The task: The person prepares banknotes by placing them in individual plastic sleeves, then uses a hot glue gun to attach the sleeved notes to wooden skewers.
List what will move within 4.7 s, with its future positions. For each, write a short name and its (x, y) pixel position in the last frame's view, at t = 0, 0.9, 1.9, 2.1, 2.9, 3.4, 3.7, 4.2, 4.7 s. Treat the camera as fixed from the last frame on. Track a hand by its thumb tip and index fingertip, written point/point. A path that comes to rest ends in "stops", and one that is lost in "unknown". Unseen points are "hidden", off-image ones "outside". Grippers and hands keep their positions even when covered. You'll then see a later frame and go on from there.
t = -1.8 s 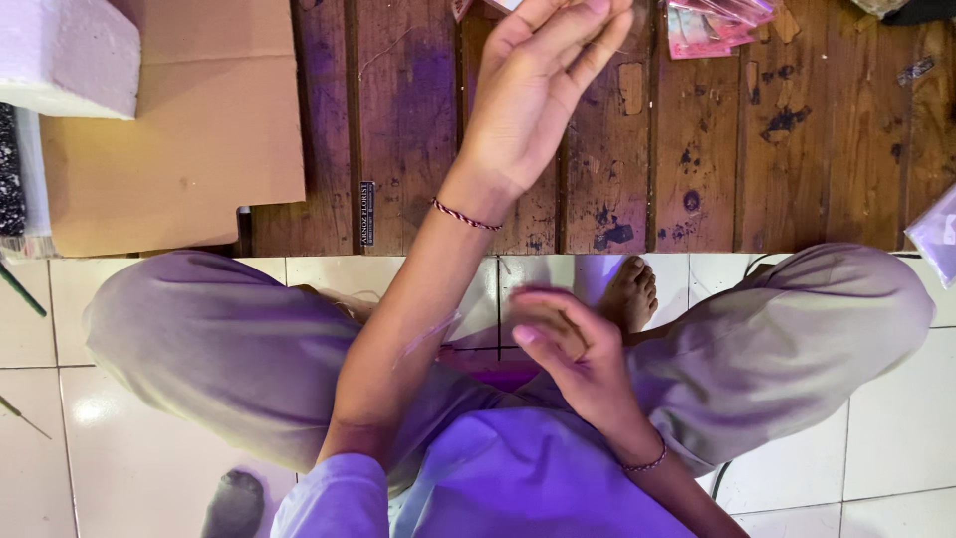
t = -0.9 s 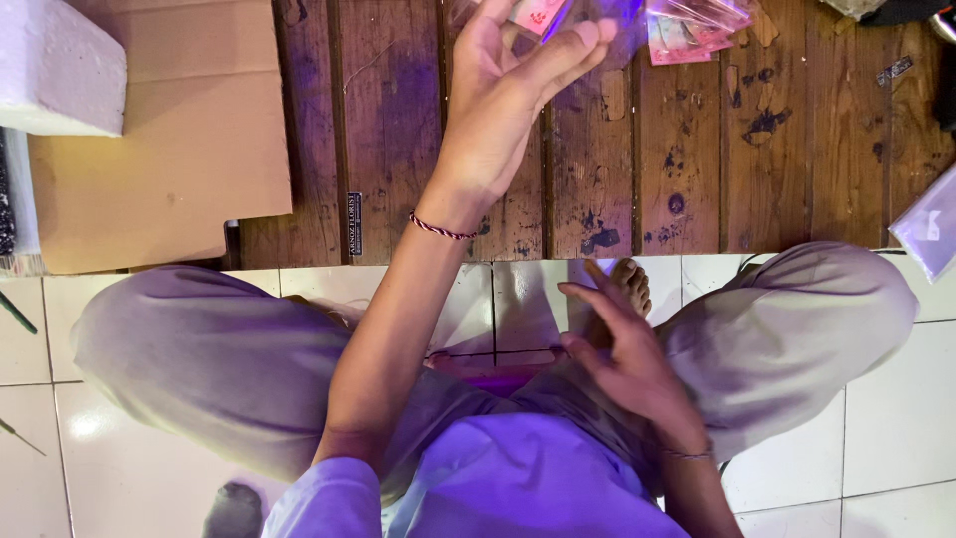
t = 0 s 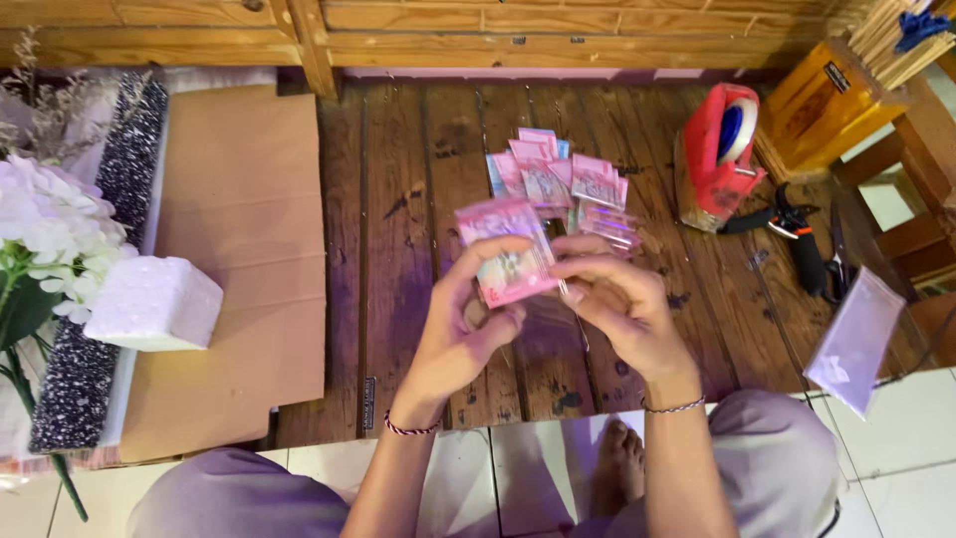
pink banknote in clear plastic sleeve: (508, 254) (555, 239) (551, 240) (550, 233) (588, 234) (596, 195) hidden hidden hidden
stack of sleeved pink and blue banknotes: (560, 187) (560, 187) (560, 187) (560, 187) (560, 187) (560, 187) (571, 185) (568, 189) (574, 201)
left hand: (517, 323)/(530, 252) (534, 294)/(536, 275) (531, 284)/(527, 273) (532, 284)/(534, 249) (548, 293)/(552, 257) (525, 182)/(491, 180) (560, 174)/(493, 169) (537, 201)/(509, 175) (543, 206)/(527, 187)
right hand: (574, 299)/(559, 271) (596, 283)/(595, 272) (591, 270)/(605, 280) (590, 269)/(613, 273) (607, 248)/(628, 213) (611, 205)/(628, 200) (599, 213)/(620, 223) (580, 232)/(609, 228) (577, 239)/(595, 228)

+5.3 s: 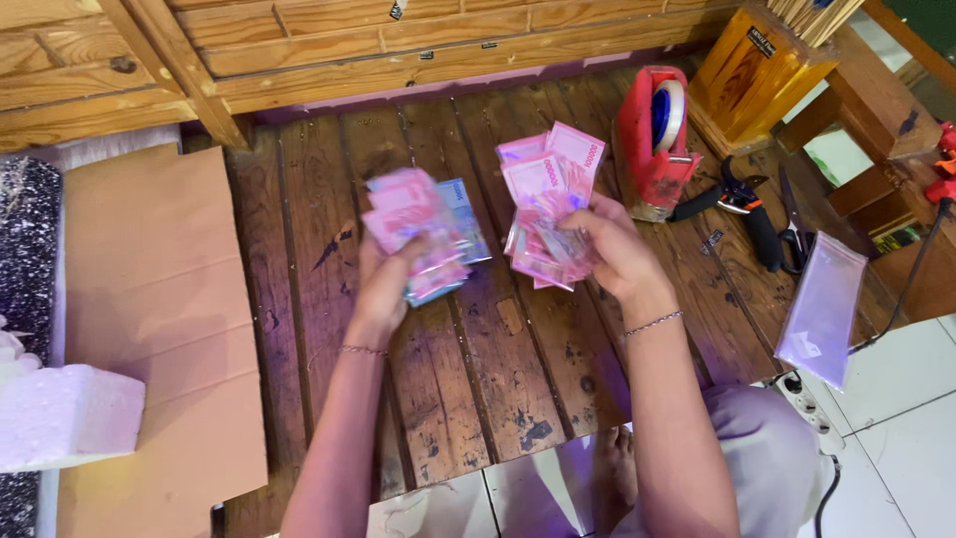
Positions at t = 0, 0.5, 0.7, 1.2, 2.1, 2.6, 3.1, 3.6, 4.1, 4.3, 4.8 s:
stack of sleeved pink and blue banknotes: (485, 221) (450, 226) (452, 234) (460, 238) (452, 234) (456, 253) (426, 249) (383, 300) (372, 329) (376, 333) (411, 317)
left hand: (435, 232)/(412, 216) (414, 218)/(435, 239) (402, 216)/(400, 217) (471, 227)/(444, 246) (470, 243)/(426, 221) (465, 273)/(429, 230) (441, 245)/(428, 221) (408, 280)/(409, 247) (443, 334)/(388, 281) (459, 344)/(398, 287) (505, 383)/(436, 282)
right hand: (557, 222)/(553, 199) (474, 241)/(491, 213) (484, 243)/(501, 209) (491, 250)/(503, 224) (463, 260)/(485, 215) (478, 302)/(474, 234) (469, 306)/(475, 251) (469, 312)/(457, 288) (497, 296)/(485, 282) (480, 299)/(480, 285) (458, 374)/(487, 287)

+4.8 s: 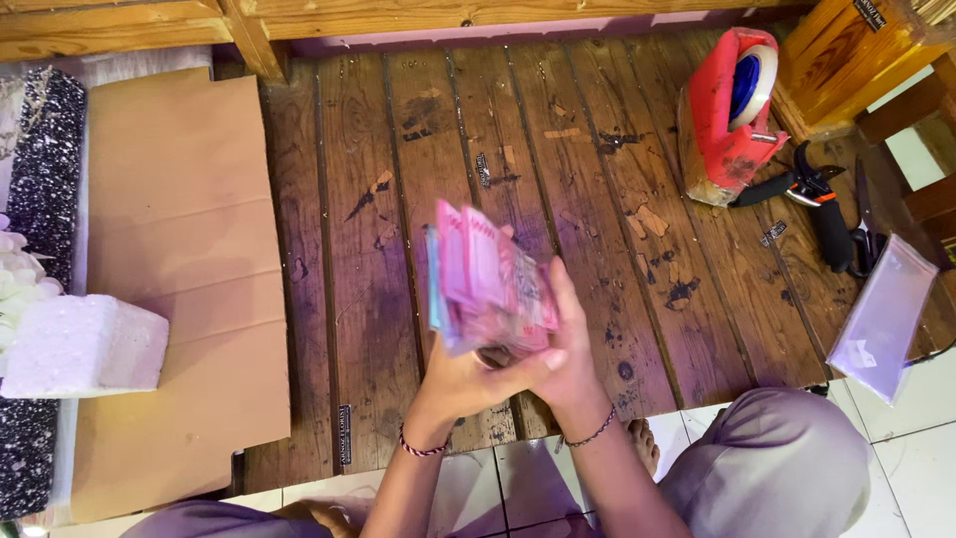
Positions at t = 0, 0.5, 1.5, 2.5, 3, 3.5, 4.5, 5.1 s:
stack of sleeved pink and blue banknotes: (487, 281) (494, 290) (497, 272) (496, 279) (492, 289) (502, 292) (538, 245) (528, 235)
left hand: (560, 362)/(494, 243) (565, 373)/(496, 224) (395, 299)/(354, 204) (483, 322)/(456, 256) (489, 347)/(441, 261) (478, 322)/(450, 274) (598, 289)/(588, 255) (583, 289)/(571, 218)
right hand: (506, 346)/(544, 256) (501, 331)/(489, 298) (541, 293)/(609, 189) (499, 331)/(581, 202) (496, 343)/(566, 210) (516, 328)/(540, 250) (595, 244)/(606, 223) (573, 204)/(572, 156)

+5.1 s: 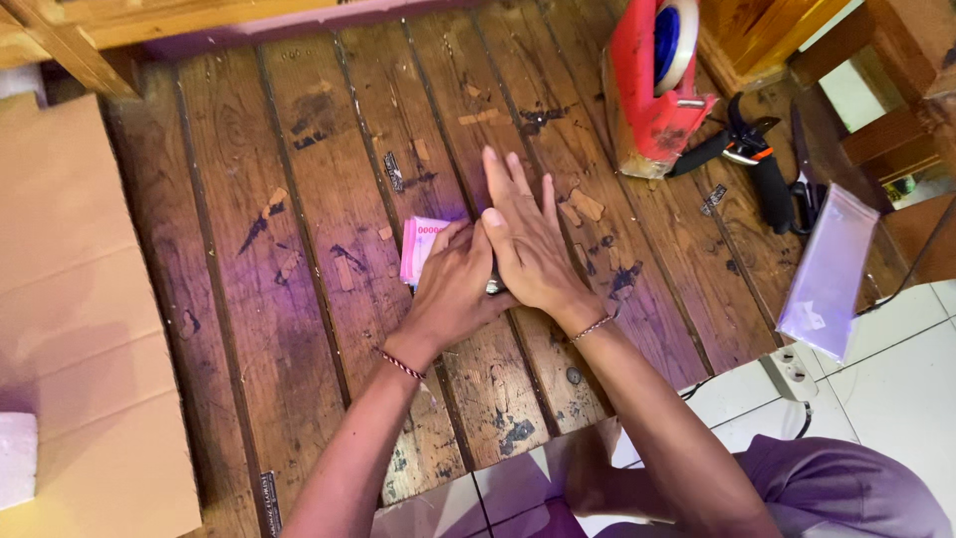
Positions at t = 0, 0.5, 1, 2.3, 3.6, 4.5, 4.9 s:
stack of sleeved pink and blue banknotes: (448, 251) (460, 259) (466, 259) (433, 245) (496, 233) (318, 257) (315, 236)
red hot glue gun: outside outside outside outside (947, 283) (542, 259) (552, 268)
left hand: (520, 300)/(496, 223) (485, 285)/(469, 213) (466, 263)/(460, 212) (607, 392)/(595, 362) (583, 255)/(576, 196) (416, 264)/(407, 221) (418, 267)/(389, 231)
right hand: (491, 214)/(483, 155) (472, 231)/(462, 179) (463, 225)/(458, 175) (951, 120)/(932, 102) (948, 328)/outside (587, 284)/(572, 225) outside

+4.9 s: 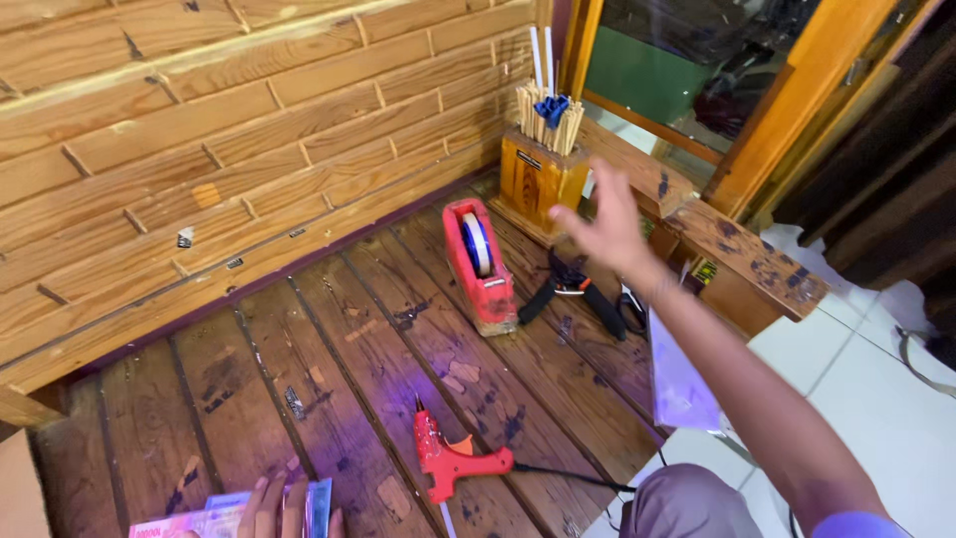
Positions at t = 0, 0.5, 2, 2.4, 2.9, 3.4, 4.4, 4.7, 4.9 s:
stack of sleeved pink and blue banknotes: (227, 517) outside outside outside outside outside stops
red hot glue gun: (448, 456) (448, 456) (448, 456) (448, 456) (448, 456) (444, 459) (487, 426) (437, 496) (420, 497)
wooden holder with skewers: (541, 179) (543, 182) (198, 454) (156, 515) stops
left hand: (336, 505)/(302, 479) (336, 506)/(300, 473) (317, 525)/(287, 496) (317, 530)/(297, 502) outside outside outside outside outside
right hand: (545, 212)/(575, 163) (542, 177)/(583, 142) (266, 408)/(252, 330) (259, 362)/(262, 348) (284, 404)/(282, 384) (399, 525)/(387, 492) outside/(412, 537) outside outside

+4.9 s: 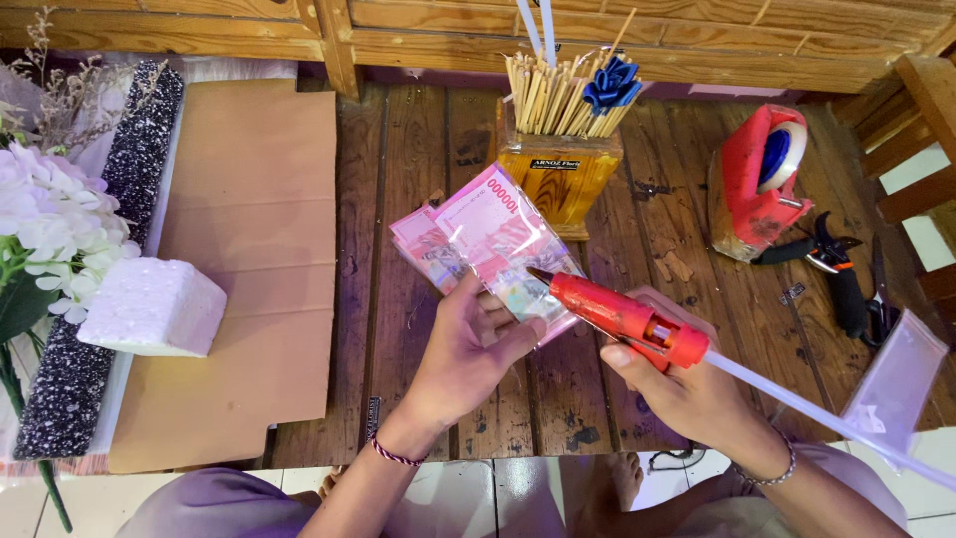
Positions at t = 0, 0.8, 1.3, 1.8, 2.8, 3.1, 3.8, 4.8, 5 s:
pink banknote in clear plastic sleeve: (509, 251) (486, 168) (473, 176) (476, 170) (461, 162) (476, 167) (434, 141) (433, 155) (440, 159)
red hot glue gun: (627, 321) (627, 257) (609, 264) (604, 264) (609, 276) (609, 272) (604, 279) (635, 304) (635, 304)
left hand: (545, 327)/(529, 277) (509, 242)/(505, 174) (496, 251)/(495, 190) (499, 251)/(497, 184) (481, 246)/(479, 179) (496, 253)/(499, 185) (464, 229)/(453, 169) (467, 238)/(455, 181) (470, 241)/(459, 189)
right hand: (607, 346)/(607, 332) (614, 281)/(588, 282) (594, 292)/(567, 288) (587, 290)/(567, 287) (584, 306)/(565, 293) (587, 300)/(566, 283) (580, 310)/(565, 291) (644, 146)/(638, 131) (629, 103)/(631, 95)

